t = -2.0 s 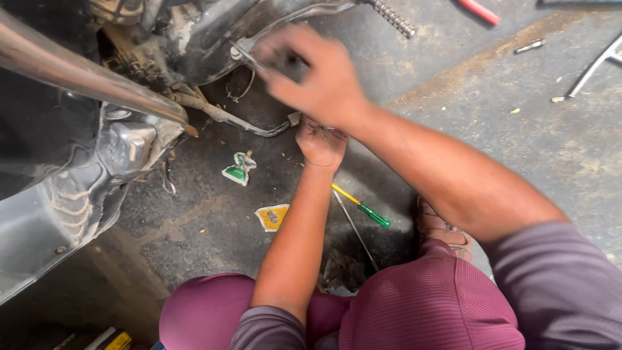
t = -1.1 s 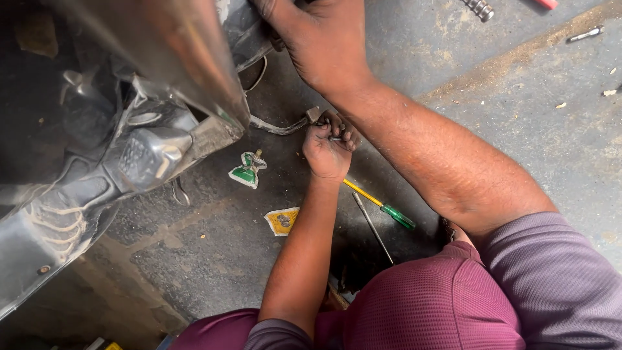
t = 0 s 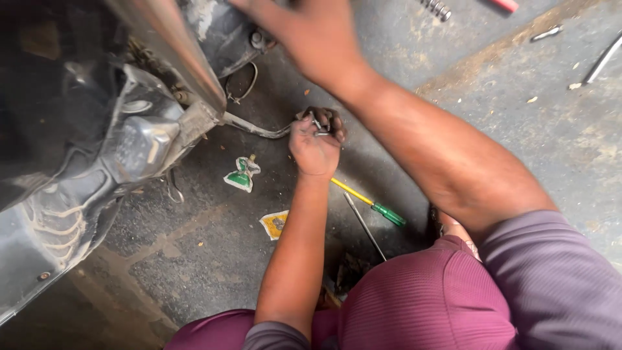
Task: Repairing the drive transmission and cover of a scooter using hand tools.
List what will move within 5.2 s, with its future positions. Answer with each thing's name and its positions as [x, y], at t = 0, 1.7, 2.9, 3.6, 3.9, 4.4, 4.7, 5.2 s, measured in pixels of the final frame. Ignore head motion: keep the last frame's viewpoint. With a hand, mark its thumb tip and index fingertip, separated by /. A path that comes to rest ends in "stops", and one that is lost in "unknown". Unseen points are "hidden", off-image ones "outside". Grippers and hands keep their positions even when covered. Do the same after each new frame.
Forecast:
handful of steel bolts: [320, 127] [328, 122] [378, 123] [375, 127] [379, 129] [372, 120] [361, 101] hidden
long steel bolt: hidden hidden hidden hidden hidden [386, 109] [389, 90] [376, 41]
left hand: [307, 120]/[320, 124] [313, 107]/[328, 91] [372, 94]/[385, 103] [370, 98]/[381, 107] [370, 100]/[385, 102] [380, 88]/[381, 89] [370, 73]/[365, 84] [336, 53]/[320, 66]

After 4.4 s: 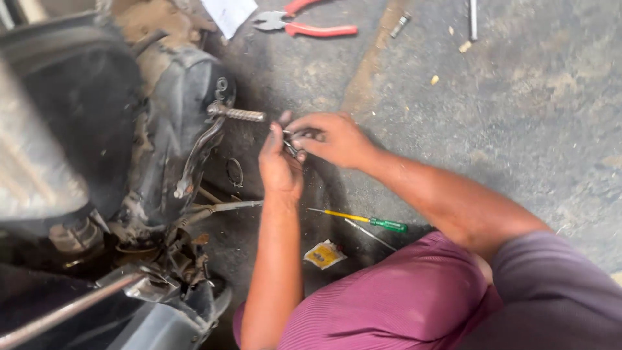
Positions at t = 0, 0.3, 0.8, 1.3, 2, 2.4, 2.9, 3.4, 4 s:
handful of steel bolts: [291, 145] [284, 129] hidden hidden hidden hidden hidden hidden hidden
long steel bolt: [289, 133] [288, 114] [275, 72] [270, 70] [267, 70] [270, 69] [266, 77] hidden hidden
left hand: [271, 124]/[288, 114] [269, 111]/[284, 112] [245, 111]/[260, 115] [246, 106]/[264, 111] [243, 99]/[265, 110] [245, 96]/[268, 107] [249, 98]/[272, 103] [275, 111]/[273, 100] [271, 139]/[266, 124]
right hand: [299, 141]/[292, 127] [294, 115]/[288, 104] [282, 74]/[279, 67] [277, 71]/[274, 63] [273, 77]/[269, 67] [277, 75]/[273, 66] [267, 79]/[269, 72] [292, 87]/[296, 77] [328, 145]/[323, 127]

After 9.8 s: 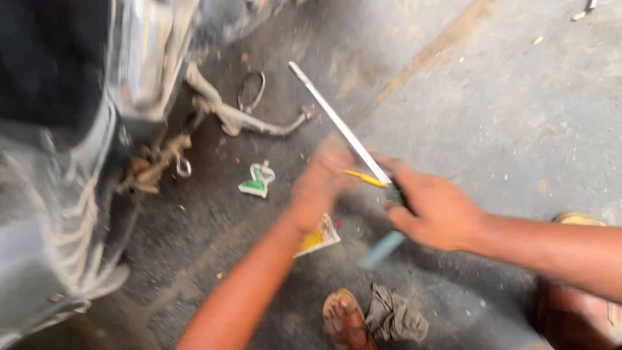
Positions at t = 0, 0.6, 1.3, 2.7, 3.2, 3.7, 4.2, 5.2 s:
T-handle socket wrench with teal grip: [360, 151] [269, 140] [307, 124] [264, 165] [260, 171] [252, 165] [254, 163] [370, 71]
left hand: [351, 180]/[355, 162] [280, 89]/[264, 72] [302, 119]/[318, 112] [291, 128]/[298, 124] [282, 125]/[285, 112] [284, 124]/[275, 94] [286, 115]/[269, 89] [395, 21]/[381, 4]
right hand: [391, 208]/[377, 153] [351, 180]/[335, 121] [326, 149]/[317, 120] [349, 250]/[349, 203] [357, 236]/[364, 187] [361, 232]/[358, 191] [356, 201]/[357, 193] [456, 99]/[462, 93]

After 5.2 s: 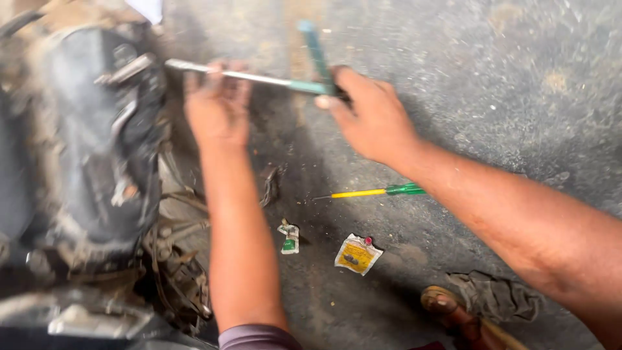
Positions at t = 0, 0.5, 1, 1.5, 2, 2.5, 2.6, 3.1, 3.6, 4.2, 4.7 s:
T-handle socket wrench with teal grip: [272, 81] [267, 73] [267, 49] [264, 57] [260, 61] [265, 71] [259, 67] [257, 63] [258, 63] [262, 73] [272, 60]
left hand: [217, 69]/[199, 57] [202, 73]/[197, 68] [272, 57]/[276, 46] [259, 50]/[265, 54] [255, 54]/[260, 56] [254, 58]/[260, 59] [253, 55]/[259, 56] [253, 52]/[258, 50] [254, 55]/[257, 52] [250, 54]/[251, 50] [255, 54]/[254, 50]
right hand: [321, 103]/[327, 82] [318, 70]/[326, 58] [315, 81]/[307, 90] [342, 69]/[329, 44] [339, 66]/[324, 54] [341, 87]/[350, 83] [328, 106]/[319, 96] [326, 104]/[320, 88] [324, 117]/[315, 113] [328, 128]/[306, 116] [300, 54]/[321, 54]

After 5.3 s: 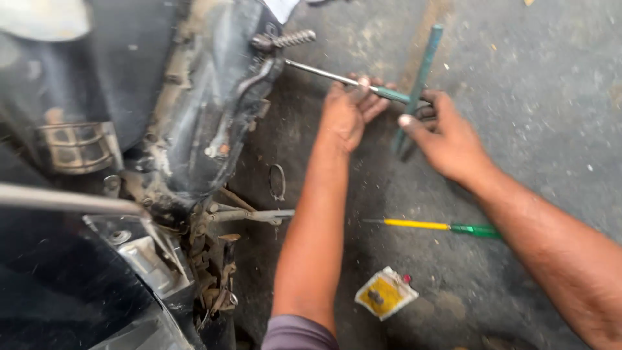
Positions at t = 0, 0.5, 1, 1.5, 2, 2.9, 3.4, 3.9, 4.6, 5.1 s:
T-handle socket wrench with teal grip: [362, 85] [354, 33] [293, 49] [298, 20] outside outside outside outside outside outside
left hand: [365, 78]/[364, 76] [348, 21]/[350, 3] [287, 35]/[299, 2] [333, 15]/[327, 3] outside outside outside outside outside/[379, 14] outside/[362, 24]
right hand: [402, 129]/[419, 100] [421, 67]/[427, 44] [378, 82]/[345, 57] [458, 116]/[516, 110] unknown

